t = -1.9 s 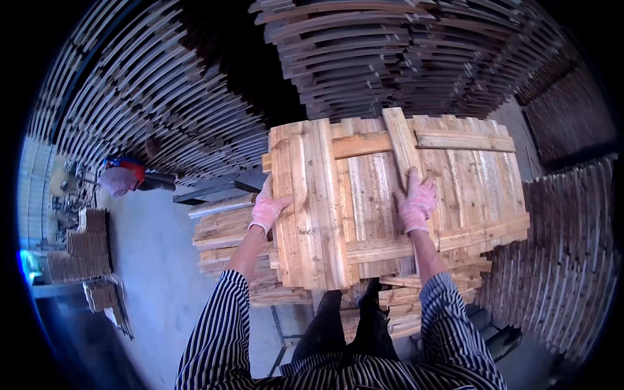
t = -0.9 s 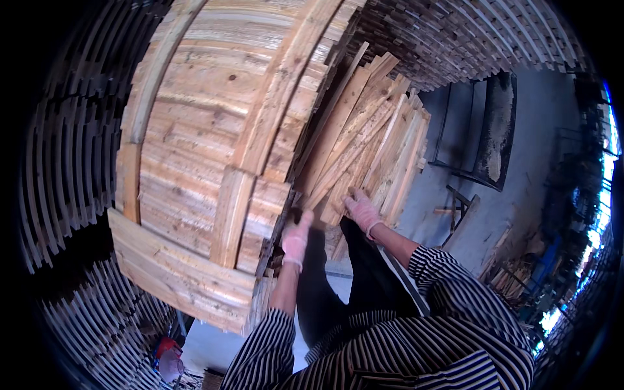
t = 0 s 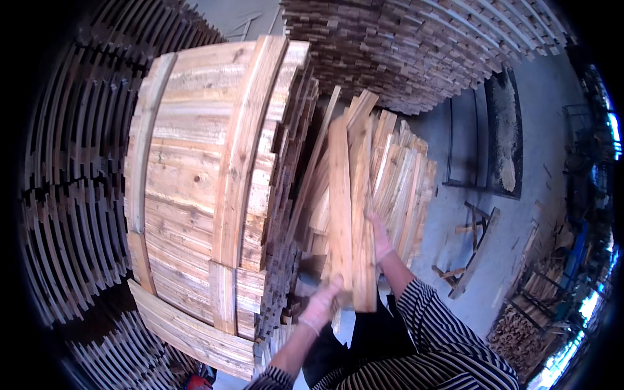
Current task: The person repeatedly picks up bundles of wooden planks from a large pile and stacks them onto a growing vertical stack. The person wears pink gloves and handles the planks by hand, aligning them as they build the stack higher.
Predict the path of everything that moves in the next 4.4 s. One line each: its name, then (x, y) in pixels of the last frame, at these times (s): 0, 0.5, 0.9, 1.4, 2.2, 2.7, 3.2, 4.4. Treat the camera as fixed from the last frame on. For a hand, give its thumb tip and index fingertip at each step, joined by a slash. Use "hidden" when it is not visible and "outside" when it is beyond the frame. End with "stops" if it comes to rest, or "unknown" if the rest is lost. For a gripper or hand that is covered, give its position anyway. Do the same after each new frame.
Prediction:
bundle of wooden planks: (351, 210) (320, 221) (62, 302) (130, 317) (179, 313) (171, 309) (193, 291) (180, 283)
left hand: (340, 278)/(343, 274) (345, 338)/(298, 278) (104, 366)/(75, 320) (131, 321)/(131, 303) (158, 321)/(171, 298) (150, 318)/(159, 299) (186, 335)/(197, 327) (354, 259)/(335, 248)
right hand: (369, 211)/(352, 212) (357, 306)/(327, 268) (149, 345)/(114, 279) (151, 337)/(123, 289) (177, 313)/(159, 282) (177, 322)/(166, 285) (174, 282)/(167, 254) (370, 223)/(400, 214)

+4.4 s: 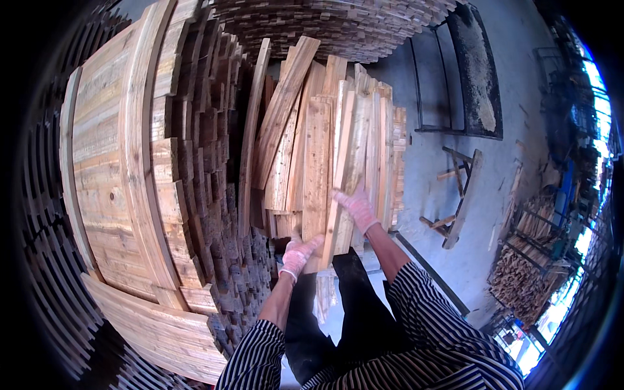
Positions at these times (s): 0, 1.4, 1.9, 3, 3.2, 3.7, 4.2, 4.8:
bundle of wooden planks: (333, 175) (141, 294) (133, 270) (125, 282) (120, 253) (96, 246) (115, 228) (110, 226)
left hand: (322, 238)/(300, 228) (129, 327)/(130, 293) (140, 325)/(142, 312) (122, 314)/(132, 279) (112, 295)/(124, 262) (120, 271)/(99, 251) (153, 264)/(108, 245) (320, 264)/(293, 243)
right hand: (330, 192)/(365, 174) (140, 336)/(126, 257) (112, 207)/(93, 180) (133, 339)/(111, 299) (94, 257)/(87, 223) (83, 269)/(74, 227) (79, 226)/(72, 179) (371, 181)/(392, 175)

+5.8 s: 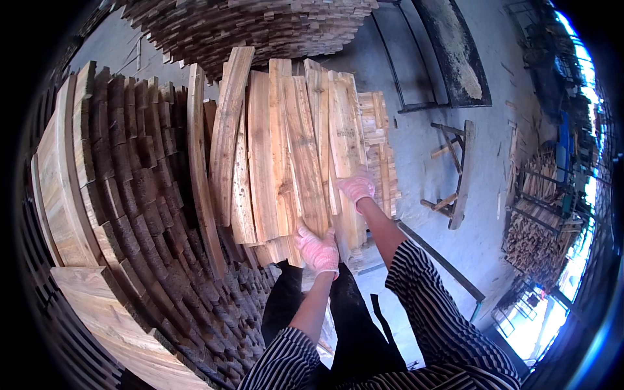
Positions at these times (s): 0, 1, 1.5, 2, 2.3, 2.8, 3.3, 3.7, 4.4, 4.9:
bundle of wooden planks: (330, 161) (265, 240) (128, 310) (129, 314) (128, 303) (93, 253) (80, 250) (87, 260) (66, 181) (63, 175)
left hand: (331, 230)/(297, 221) outside/(265, 341) (130, 349)/(121, 325) (123, 351)/(119, 315) (117, 347)/(112, 313) (80, 317)/(74, 282) (77, 314)/(68, 277) (66, 308)/(74, 264) (89, 262)/(64, 249) (241, 267)/(211, 252)
right hand: (334, 183)/(361, 168) (316, 329)/(291, 296) outside/(89, 326) (96, 361)/(77, 312) (76, 292)/(63, 258) (52, 246)/(48, 220) unknown

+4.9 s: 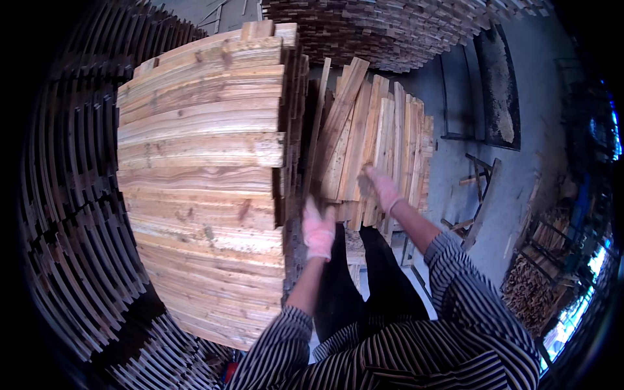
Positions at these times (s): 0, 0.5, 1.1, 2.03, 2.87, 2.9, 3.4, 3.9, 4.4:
narrow wooden plank: (317, 127) (324, 145) (388, 175) (343, 145) (210, 214) (213, 210) (202, 212) (272, 135) (285, 122)
brownish wooden plank: (337, 117) (337, 117) (331, 124) (373, 178) (174, 53) (179, 41) (188, 47) (179, 45) (195, 50)
left hand: (333, 208)/(310, 194) (329, 172)/(321, 167) (330, 162)/(307, 139) (343, 130)/(347, 109) (175, 210)/(191, 179) (175, 208)/(192, 176) (173, 210)/(193, 174) (162, 153)/(183, 134) (124, 75)/(109, 78)
right hand: (368, 168)/(360, 171) (359, 167)/(353, 162) (386, 174)/(383, 171) (388, 201)/(388, 144) (201, 68)/(190, 43) (201, 53)/(189, 32) (190, 53)/(190, 49) (272, 184)/(288, 122) (270, 129)/(303, 105)

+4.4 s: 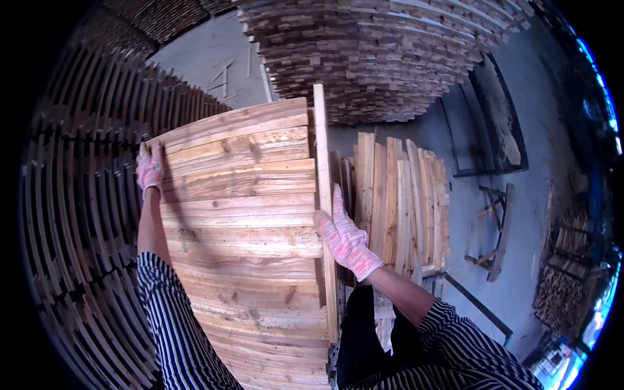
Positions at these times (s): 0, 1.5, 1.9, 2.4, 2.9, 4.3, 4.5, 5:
narrow wooden plank: (325, 205) (430, 243) (438, 256) (428, 256) (351, 247) (197, 222) (186, 236) (180, 238)
light wooden plank: (404, 214) (404, 214) (408, 215) (438, 277) (296, 319) (207, 330) (204, 336) (208, 354)
left hand: (157, 142)/(141, 141) (396, 317)/(389, 304) (406, 268)/(392, 271) (433, 314)/(419, 305) (362, 343)/(322, 331) (231, 367)/(211, 361) (230, 368)/(204, 363) (383, 276)/(360, 266)
right hand: (313, 215)/(339, 185) (428, 247)/(427, 243) (435, 252)/(433, 250) (429, 257)/(420, 250) (375, 304)/(364, 251) (185, 225)/(181, 226) (199, 238)/(169, 239) (436, 259)/(442, 241)

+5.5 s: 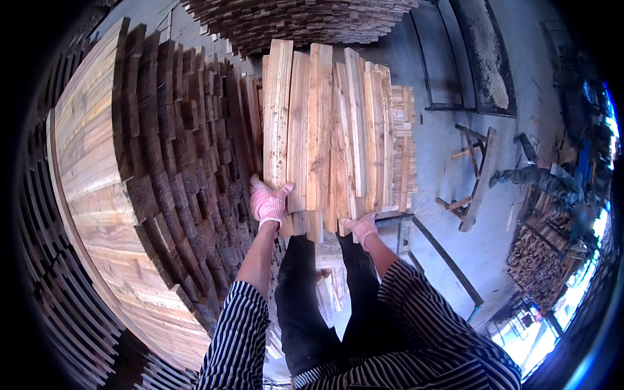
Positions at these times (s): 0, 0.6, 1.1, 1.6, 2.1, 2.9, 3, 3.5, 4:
pale knotty wooden plank: (276, 122) (298, 186) (201, 238) (181, 364) (212, 341) stops
reddish wooden plank: (343, 161) (321, 167) (257, 206) (148, 229) (144, 206) (137, 200) stops
left hand: (290, 185)/(254, 176) (310, 277)/(310, 260) (226, 297)/(216, 239) (205, 377)/(192, 366) (230, 347)/(203, 346) (303, 304)/(283, 285) (296, 266)/(284, 256) (319, 215)/(298, 201) (360, 185)/(330, 176)
right hand: (343, 217)/(367, 216) (308, 277)/(305, 256) (332, 331)/(325, 272) (166, 233)/(119, 204) (125, 189)/(112, 203) (228, 137)/(255, 86) (321, 166)/(347, 142) (376, 158)/(402, 148) (361, 159)/(378, 158)

